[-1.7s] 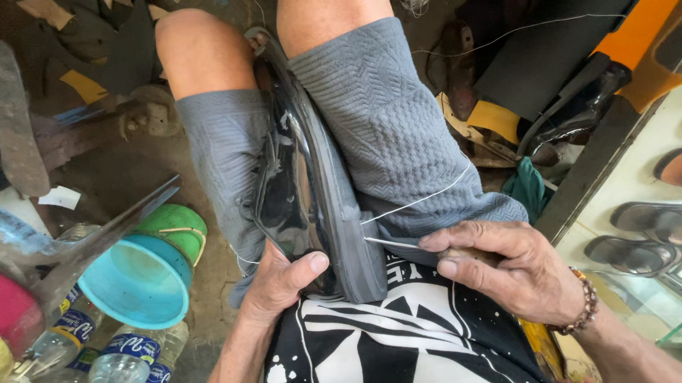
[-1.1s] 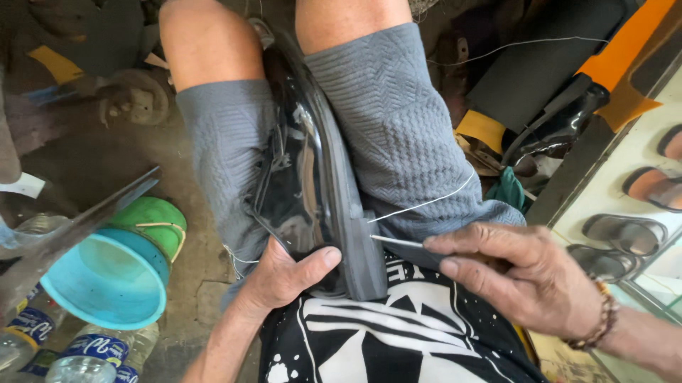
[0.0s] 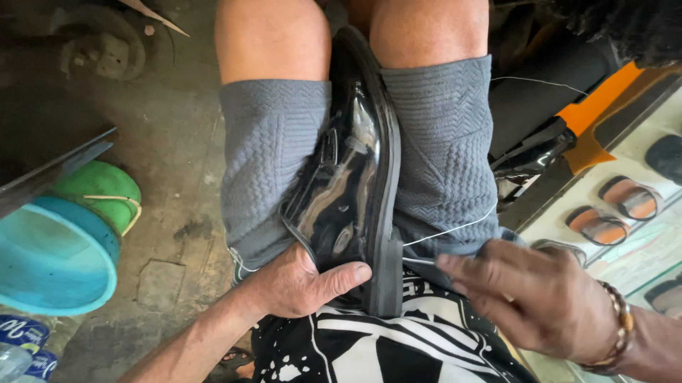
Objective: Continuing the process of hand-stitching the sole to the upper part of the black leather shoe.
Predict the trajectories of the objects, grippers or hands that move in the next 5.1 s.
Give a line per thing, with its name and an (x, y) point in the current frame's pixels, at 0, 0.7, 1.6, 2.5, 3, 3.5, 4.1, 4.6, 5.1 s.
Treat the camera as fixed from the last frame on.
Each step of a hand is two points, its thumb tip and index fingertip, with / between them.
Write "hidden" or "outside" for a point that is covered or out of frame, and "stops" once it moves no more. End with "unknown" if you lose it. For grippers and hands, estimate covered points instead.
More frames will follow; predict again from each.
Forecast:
black leather shoe: (352, 181) (354, 182) (355, 183) (370, 190) (374, 209) (368, 213) (369, 201) (373, 198) (364, 201)
wooden-handled stitching awl: (453, 265) (450, 268) (438, 266) (473, 238) (469, 251) (444, 256) (448, 263) (468, 254) (530, 264)
white stitching thread: (453, 229) (453, 229) (453, 229) (320, 267) (312, 229) (246, 271) (252, 275) (256, 277) (454, 236)
left hand: (365, 275)/(375, 223) (366, 272)/(378, 222) (369, 271)/(383, 227) (279, 318)/(288, 321) (360, 274)/(376, 276) (375, 288)/(382, 283) (364, 303)/(369, 311) (371, 296)/(378, 294) (357, 281)/(360, 291)
right hand: (470, 291)/(446, 260) (451, 276)/(430, 274) (433, 278)/(413, 271) (462, 264)/(450, 237) (452, 302)/(440, 258) (414, 296)/(447, 286) (439, 304)/(456, 270) (444, 298)/(490, 268) (492, 293)/(556, 286)

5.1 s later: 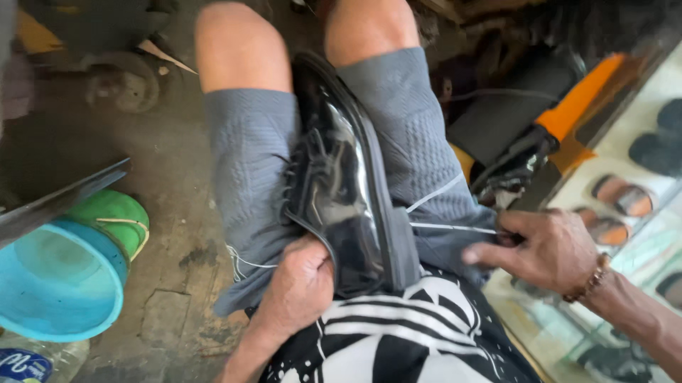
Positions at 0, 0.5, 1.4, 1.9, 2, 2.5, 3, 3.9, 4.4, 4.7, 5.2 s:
wooden-handled stitching awl: (503, 235) (496, 228) (490, 240) (463, 232) (463, 234) hidden hidden (415, 249) (461, 221) (499, 241) (465, 272)
white stitching thread: (437, 224) (430, 233) (434, 231) (427, 207) (424, 209) (446, 208) (448, 217) (398, 234) (402, 220) (427, 210) (427, 210)
left hand: (340, 254)/(345, 265) (326, 254)/(342, 258) (358, 251)/(357, 254) (317, 272)/(322, 268) (313, 276)/(318, 268) (242, 250)/(262, 275) (277, 243)/(263, 278) (126, 252)/(117, 286) (143, 265)/(139, 268) (328, 273)/(336, 255) (360, 265)/(359, 239)
right hand: (471, 265)/(531, 255) (472, 248)/(481, 226) (486, 254)/(475, 238) (437, 218)/(457, 173) (435, 215)/(456, 173) (583, 178)/(580, 148) (640, 248)/(663, 114) (375, 280)/(414, 260) (434, 238)/(437, 213) (492, 270)/(481, 204) (469, 294)/(456, 268)

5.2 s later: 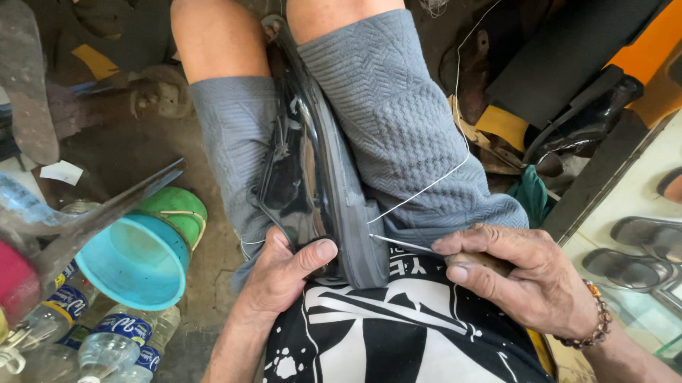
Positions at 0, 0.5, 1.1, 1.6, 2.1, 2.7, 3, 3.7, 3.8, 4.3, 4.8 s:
black leather shoe: (315, 170) (312, 167) (307, 166) (297, 157) (287, 150) (287, 148) (284, 146) (277, 136) (269, 132) (311, 148) (326, 156)
wooden-handled stitching awl: (453, 255) (450, 253) (439, 246) (438, 228) (422, 225) (404, 221) (399, 226) (357, 220) (368, 215) (434, 195) (441, 191)
white stitching thread: (424, 191) (424, 191) (424, 191) (424, 191) (424, 191) (424, 191) (424, 191) (424, 191) (424, 191) (424, 191) (284, 245)
left hand: (334, 251)/(344, 225) (330, 251)/(343, 225) (331, 247)/(342, 240) (323, 235)/(343, 216) (323, 229)/(311, 242) (325, 228)/(300, 251) (319, 227)/(315, 247) (308, 220)/(318, 236) (301, 216)/(328, 202) (303, 240)/(300, 219) (238, 275)/(244, 277)
right hand: (455, 279)/(443, 251) (453, 273)/(440, 249) (436, 270)/(423, 245) (428, 248)/(416, 234) (418, 238)/(407, 236) (400, 236)/(394, 231) (398, 236)/(386, 234) (365, 231)/(349, 213) (374, 232)/(355, 211) (434, 223)/(418, 196) (433, 219)/(420, 193)

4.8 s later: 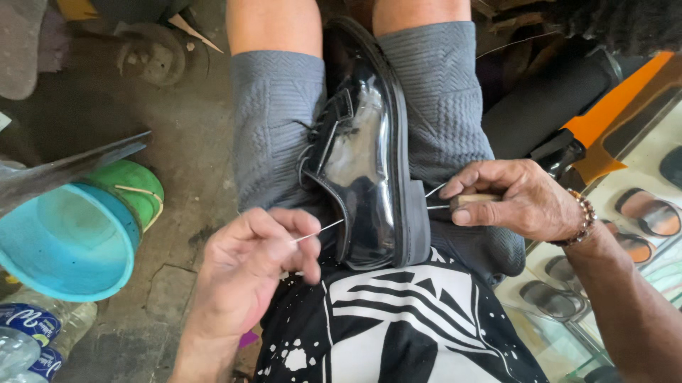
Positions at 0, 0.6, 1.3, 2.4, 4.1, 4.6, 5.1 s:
black leather shoe: (364, 151) (362, 149) (367, 159) (373, 160) (367, 156) (361, 160) (352, 160)
wooden-handled stitching awl: (469, 202) (438, 209) (442, 229) (473, 216) (469, 219) hidden hidden
white stitching thread: (320, 231) (261, 225) (455, 185) (463, 186) (444, 208) (458, 212) (428, 207)
left hand: (288, 253)/(290, 256) (360, 222)/(370, 228) (365, 248)/(369, 257) (381, 250)/(385, 244) (263, 237)/(282, 239) (273, 215)/(280, 248) (197, 210)/(211, 249)
right hand: (459, 227)/(447, 202) (421, 251)/(447, 235) (432, 266)/(443, 238) (448, 261)/(496, 234) (469, 192)/(459, 194) unknown

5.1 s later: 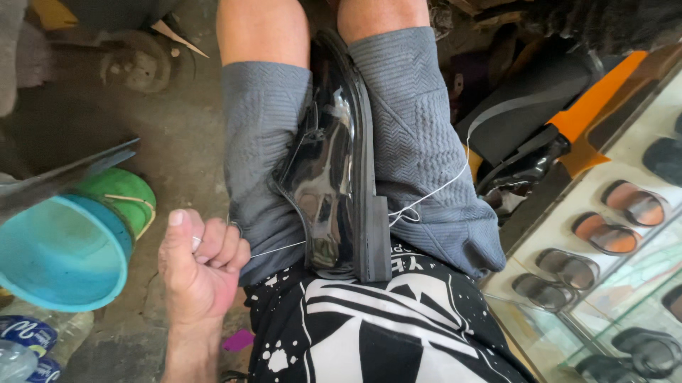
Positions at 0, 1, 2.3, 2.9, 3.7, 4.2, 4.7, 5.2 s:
black leather shoe: (335, 165) (330, 159) (323, 168) (324, 165) (335, 150) (333, 147) (331, 142) (329, 139)
wooden-handled stitching awl: hidden (401, 246) (465, 265) (440, 260) (466, 229) (436, 227) (440, 233) (403, 232)
white stitching thread: (410, 210) (380, 238) (427, 191) stops
left hand: (181, 220)/(196, 258) (143, 201)/(144, 231) (302, 249)/(315, 214) (308, 247)/(320, 215) (357, 240)/(368, 212) (350, 232)/(362, 213) (343, 227)/(361, 209) (340, 222)/(354, 220)

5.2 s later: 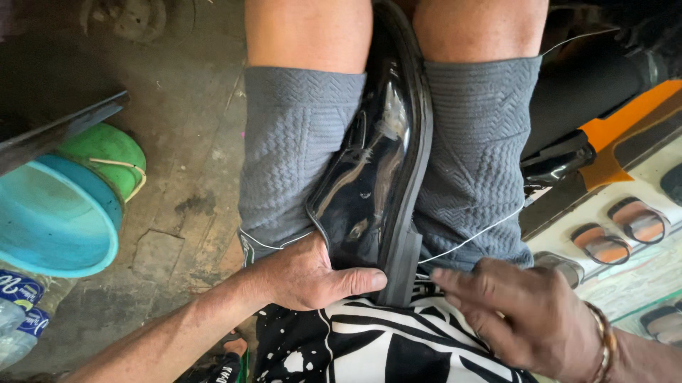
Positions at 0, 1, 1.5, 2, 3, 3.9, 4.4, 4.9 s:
black leather shoe: (377, 170) (380, 166) (404, 181) (404, 183) (397, 186) (401, 194) stops
wooden-handled stitching awl: (448, 285) (444, 284) (515, 262) (499, 259) (501, 253) (499, 263) (466, 269) (467, 285)
white stitching thread: (473, 236) (473, 236) (323, 237) (279, 241) (352, 280) (451, 226) (513, 197) (488, 227)
left hand: (386, 281)/(394, 264) (393, 283)/(405, 242) (340, 292)/(332, 278) (216, 289)/(212, 281) (313, 315)/(324, 319) (388, 283)/(394, 264) (371, 279)/(381, 274) (381, 296)/(396, 298)
right hand: (459, 309)/(438, 280) (447, 305)/(427, 276) (498, 282)/(469, 264) (494, 274)/(467, 257) (488, 270)/(461, 244) (495, 280)/(466, 261) (438, 309)/(477, 291) (452, 321)/(469, 289)

